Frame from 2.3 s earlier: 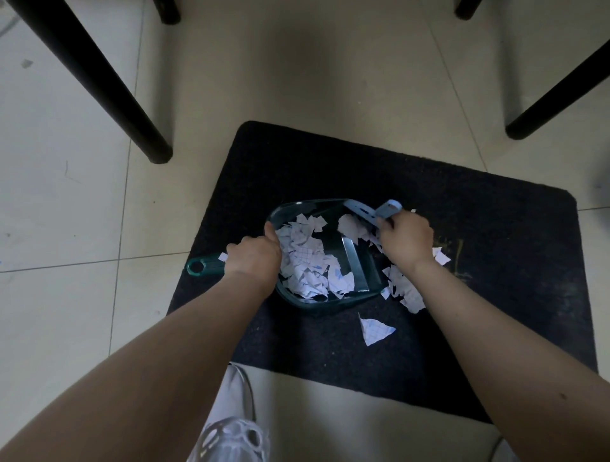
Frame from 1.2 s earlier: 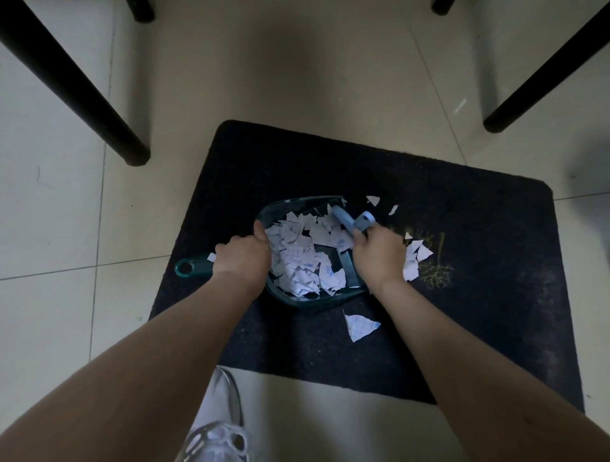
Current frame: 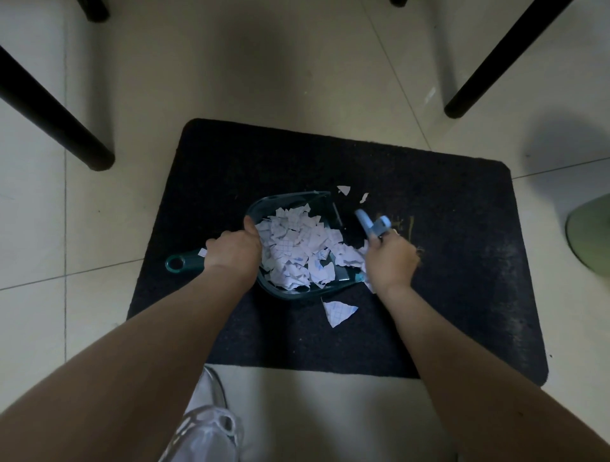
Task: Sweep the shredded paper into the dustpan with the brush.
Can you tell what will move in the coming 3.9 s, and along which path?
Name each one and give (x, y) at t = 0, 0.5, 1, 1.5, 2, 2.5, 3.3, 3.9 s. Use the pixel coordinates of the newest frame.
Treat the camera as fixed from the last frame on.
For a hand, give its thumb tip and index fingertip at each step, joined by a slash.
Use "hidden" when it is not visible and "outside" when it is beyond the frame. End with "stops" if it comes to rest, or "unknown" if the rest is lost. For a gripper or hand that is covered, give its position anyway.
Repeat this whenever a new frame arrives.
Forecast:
green translucent dustpan: (294, 245) (297, 246) (299, 245) (298, 245) (296, 246) (296, 245) (296, 219) (296, 218)
small blue hand brush: (373, 226) (400, 225) (386, 216) (341, 229) (370, 224) (358, 221) (359, 176) (354, 182)
pile of shredded white paper: (299, 249) (301, 250) (305, 250) (301, 250) (302, 249) (303, 248) (301, 225) (301, 223)
left hand: (236, 259)/(245, 208) (239, 259)/(248, 209) (241, 261)/(252, 210) (241, 261)/(251, 210) (241, 260)/(249, 210) (240, 261)/(249, 211) (245, 245)/(245, 192) (243, 247)/(245, 193)
right hand: (375, 231)/(374, 237) (403, 230)/(400, 241) (391, 223)/(387, 236) (348, 233)/(345, 248) (374, 229)/(372, 238) (363, 228)/(360, 229) (365, 177)/(365, 185) (361, 178)/(362, 190)

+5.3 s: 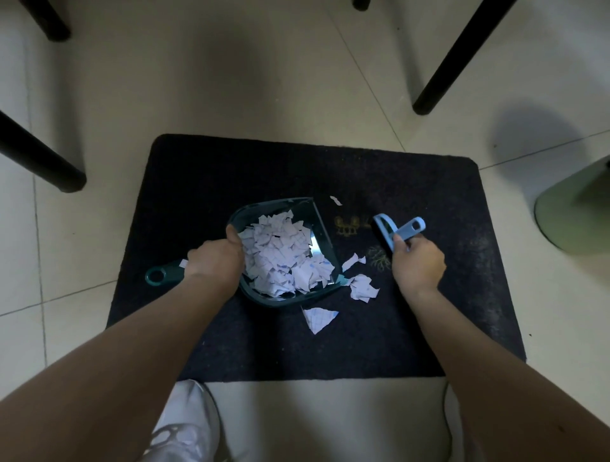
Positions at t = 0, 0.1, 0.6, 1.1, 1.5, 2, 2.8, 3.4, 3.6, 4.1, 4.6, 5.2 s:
green translucent dustpan: (276, 251) (274, 253) (264, 264) (273, 263) (273, 263) (274, 263) (275, 262) (272, 262) (272, 262) (264, 262) stops
small blue hand brush: (396, 231) (400, 240) (406, 263) (368, 255) (351, 259) (363, 255) (357, 233) (353, 225) (371, 224) (372, 226) (334, 237) (329, 238)
pile of shredded white paper: (282, 255) (280, 257) (270, 268) (281, 268) (281, 268) (282, 268) (271, 267) stops
left hand: (220, 267)/(229, 217) (212, 268)/(226, 218) (201, 274)/(217, 226) (213, 270)/(228, 222) (214, 270)/(227, 223) (213, 270)/(226, 223) (210, 271)/(225, 223) (207, 271)/(222, 222) (209, 271)/(223, 222) (201, 269)/(213, 221) stops
right hand: (399, 235)/(401, 255) (404, 245)/(407, 265) (410, 268)/(405, 280) (371, 258)/(365, 277) (349, 264)/(346, 281) (363, 259)/(360, 277) (363, 232)/(357, 255) (357, 225)/(347, 245) (374, 224)/(367, 241) (374, 227)/(364, 245) (339, 237)/(331, 255) (333, 240)/(324, 254)

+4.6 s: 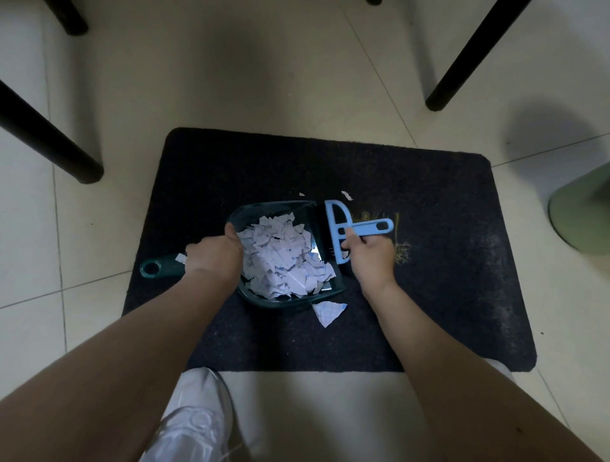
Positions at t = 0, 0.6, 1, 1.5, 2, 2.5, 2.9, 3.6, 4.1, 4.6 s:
green translucent dustpan: (277, 253) (277, 253) (278, 245) (281, 207) (273, 198) (248, 168) (233, 190) (259, 235) stops
small blue hand brush: (347, 230) (342, 231) (369, 215) (377, 156) (357, 148) (344, 174) (391, 181) (359, 165) (357, 165) (328, 157)
pile of shredded white paper: (282, 257) (282, 257) (281, 247) (284, 208) (276, 202) (250, 174) (234, 195) (260, 238) stops
left hand: (217, 259)/(228, 211) (217, 259)/(227, 213) (211, 266)/(220, 215) (223, 254)/(209, 198) (222, 254)/(205, 196) (214, 243)/(173, 194) (189, 251)/(155, 207) (200, 252)/(198, 205) (201, 258)/(193, 208) (201, 258)/(193, 209)
right hand: (351, 229)/(344, 248) (346, 232)/(337, 247) (372, 213)/(364, 235) (377, 150)/(375, 177) (356, 144)/(353, 171) (349, 172)/(335, 188) (396, 177)/(386, 199) (362, 165)/(367, 184) (361, 162)/(363, 185) (331, 154)/(332, 180)

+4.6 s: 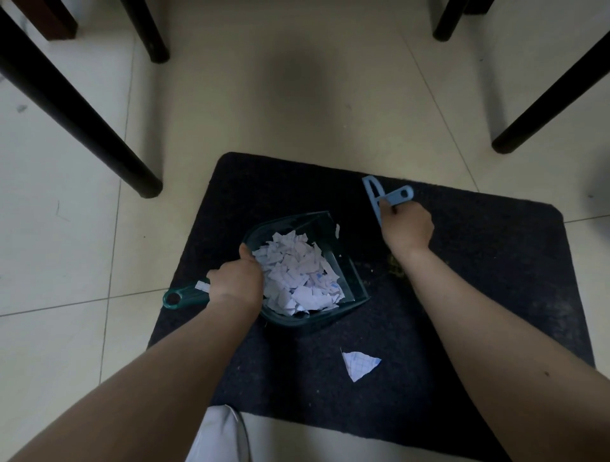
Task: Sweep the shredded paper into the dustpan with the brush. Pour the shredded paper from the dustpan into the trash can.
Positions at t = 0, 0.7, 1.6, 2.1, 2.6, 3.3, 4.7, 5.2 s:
green translucent dustpan: (298, 270) (295, 273) (256, 345) (269, 344) (271, 344) (272, 344) (451, 227) outside
small blue hand brush: (382, 199) (375, 216) (408, 327) (388, 336) (384, 333) (337, 332) outside outside
pile of shredded white paper: (297, 273) (293, 278) (249, 350) (263, 351) (263, 351) (263, 351) (440, 237) outside
left hand: (239, 288)/(238, 237) (230, 291)/(237, 237) (182, 333)/(211, 282) (200, 331)/(227, 284) (201, 332)/(227, 283) (200, 333)/(226, 283) (343, 263)/(331, 219) outside
right hand: (386, 196)/(384, 223) (382, 207)/(378, 229) (412, 325)/(408, 362) (386, 341)/(382, 358) (384, 337)/(378, 354) (336, 335)/(333, 356) outside outside

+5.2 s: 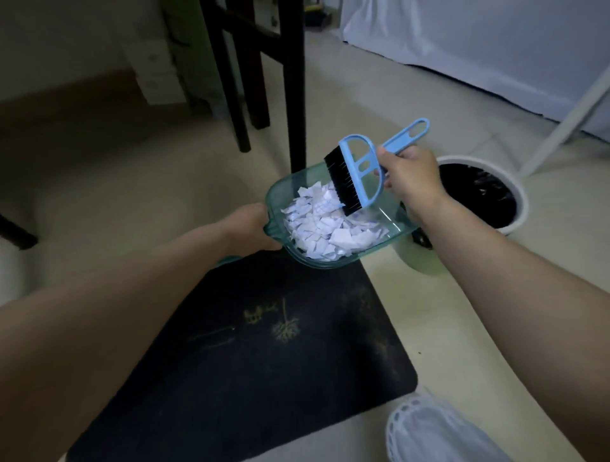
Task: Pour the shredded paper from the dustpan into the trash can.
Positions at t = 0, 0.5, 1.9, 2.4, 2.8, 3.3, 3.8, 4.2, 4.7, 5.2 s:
green translucent dustpan: (329, 214) (410, 160) (437, 157) (435, 155) (439, 155) (434, 156) (436, 155) stops
small blue hand brush: (365, 168) (484, 141) (498, 162) (487, 167) (461, 154) (473, 153) (495, 162) (469, 169) (451, 156) (497, 165)
pile of shredded white paper: (327, 224) (407, 168) (437, 165) (432, 161) (427, 161) (425, 164) (433, 167) (431, 163) (428, 170) (440, 174)
left hand: (281, 243)/(274, 232) (366, 176)/(362, 172) (392, 164)/(394, 154) (393, 160)/(396, 150) (401, 162)/(400, 154) (400, 162)/(392, 147) (400, 157)/(393, 143) (400, 152)/(394, 142) stops
right hand: (376, 146)/(374, 167) (504, 135)/(498, 141) (512, 160)/(497, 175) (501, 165)/(489, 179) (472, 153)/(464, 160) (484, 152)/(471, 163) (505, 160)/(493, 175) (478, 166)/(476, 183) (464, 155)/(452, 169) (505, 163)/(497, 180)

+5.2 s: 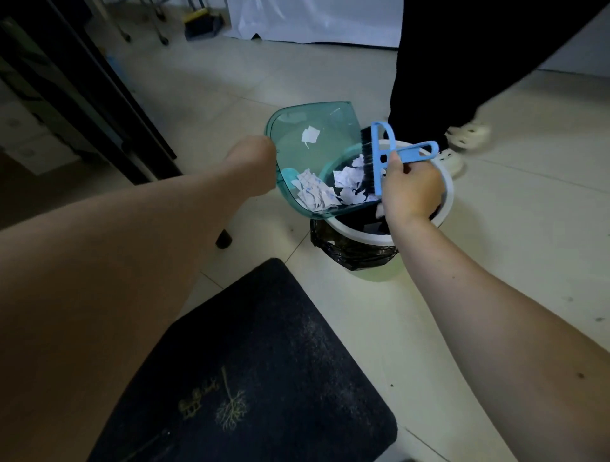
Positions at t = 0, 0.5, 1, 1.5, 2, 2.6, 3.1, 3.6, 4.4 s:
green translucent dustpan: (317, 159) (324, 161) (321, 161) (322, 153) (323, 156) (326, 153) (336, 147) (338, 143) (262, 171)
small blue hand brush: (386, 157) (352, 134) (364, 116) (377, 141) (376, 173) (395, 175) (398, 171) (404, 173) (345, 148)
pile of shredded white paper: (327, 186) (322, 191) (321, 191) (327, 186) (345, 188) hidden hidden hidden hidden
left hand: (267, 174)/(261, 160) (276, 172)/(276, 155) (275, 175)/(272, 159) (272, 173)/(270, 154) (272, 172)/(268, 152) (265, 165)/(267, 143) (262, 141)/(277, 117) (264, 145)/(276, 123) (242, 214)/(232, 208)
right hand: (396, 151)/(392, 177) (363, 140)/(357, 147) (377, 126)/(364, 133) (394, 151)/(381, 153) (393, 174)/(378, 184) (410, 176)/(398, 193) (411, 166)/(396, 183) (407, 171)/(397, 183) (361, 146)/(348, 158)

